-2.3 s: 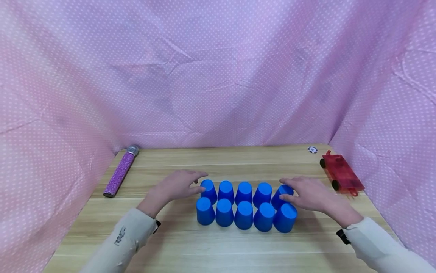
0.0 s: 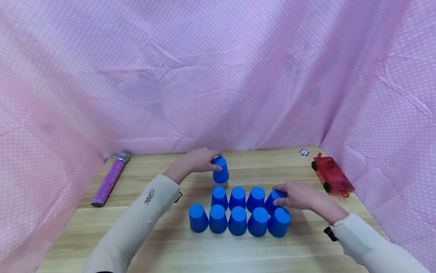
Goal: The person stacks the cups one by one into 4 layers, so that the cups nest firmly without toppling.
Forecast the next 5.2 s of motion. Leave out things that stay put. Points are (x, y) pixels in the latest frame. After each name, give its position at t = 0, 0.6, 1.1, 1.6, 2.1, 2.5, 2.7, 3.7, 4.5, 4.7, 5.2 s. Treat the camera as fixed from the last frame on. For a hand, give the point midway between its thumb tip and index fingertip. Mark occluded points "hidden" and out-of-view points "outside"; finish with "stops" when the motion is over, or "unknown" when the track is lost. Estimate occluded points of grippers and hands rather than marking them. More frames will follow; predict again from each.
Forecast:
blue plastic cup: (220, 171) (232, 176) stops
left hand: (220, 166) (234, 170) (236, 171) (237, 172) (229, 166) (218, 181) (217, 187) (220, 197) (221, 199) (222, 197) (224, 195)

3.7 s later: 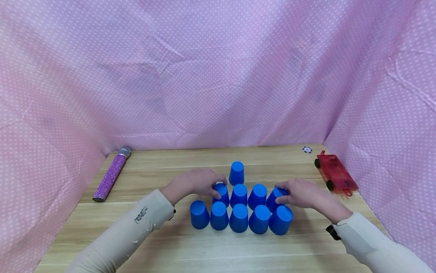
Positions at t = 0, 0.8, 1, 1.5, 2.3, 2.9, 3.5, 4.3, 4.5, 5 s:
blue plastic cup: (277, 199) (277, 198) (277, 198) (277, 198) (276, 196) (273, 177) (259, 173) (253, 174) stops
right hand: (276, 197) (277, 198) (276, 197) (277, 197) (277, 194) (272, 171) (258, 167) (253, 168) stops

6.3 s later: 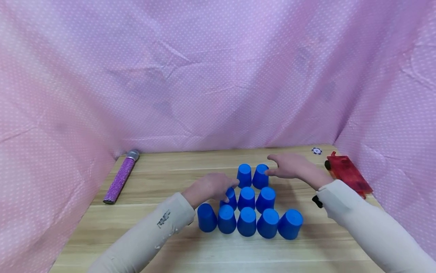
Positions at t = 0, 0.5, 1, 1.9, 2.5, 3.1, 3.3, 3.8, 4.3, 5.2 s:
blue plastic cup: (230, 199) (230, 200) (229, 200) (230, 199) (229, 199) (231, 199) (230, 199) (228, 196) (226, 182) (228, 175)
left hand: (233, 196) (233, 195) (233, 195) (232, 195) (229, 200) (229, 199) (228, 199) (227, 193) (226, 178) (227, 172)
right hand: (266, 167) (270, 181) (265, 196) stops

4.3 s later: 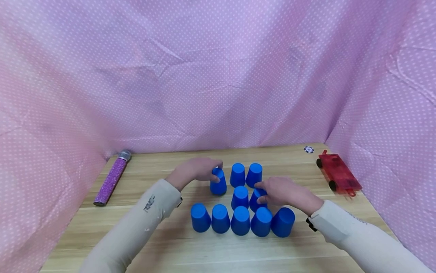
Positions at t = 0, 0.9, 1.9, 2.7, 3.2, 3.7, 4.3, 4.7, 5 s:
blue plastic cup: (218, 182) (221, 174) (222, 174) (222, 174) (222, 169) stops
left hand: (219, 177) (221, 171) (223, 172) (222, 172) (220, 169) (229, 181) (243, 193) (244, 196) (245, 198)

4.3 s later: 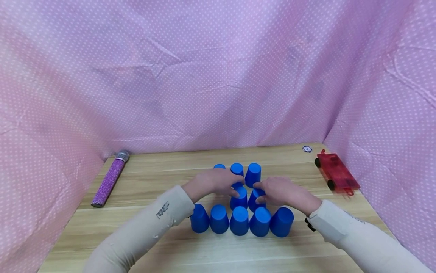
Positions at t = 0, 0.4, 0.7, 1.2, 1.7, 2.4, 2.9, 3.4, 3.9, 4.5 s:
blue plastic cup: (256, 199) (256, 199) (256, 200) (257, 199) (257, 199) (256, 200) (257, 199) (256, 200) (259, 199) (271, 188)
right hand: (254, 197) (254, 197) (255, 197) (255, 198) (255, 198) (255, 198) (255, 198) (255, 198) (257, 196) (269, 184)

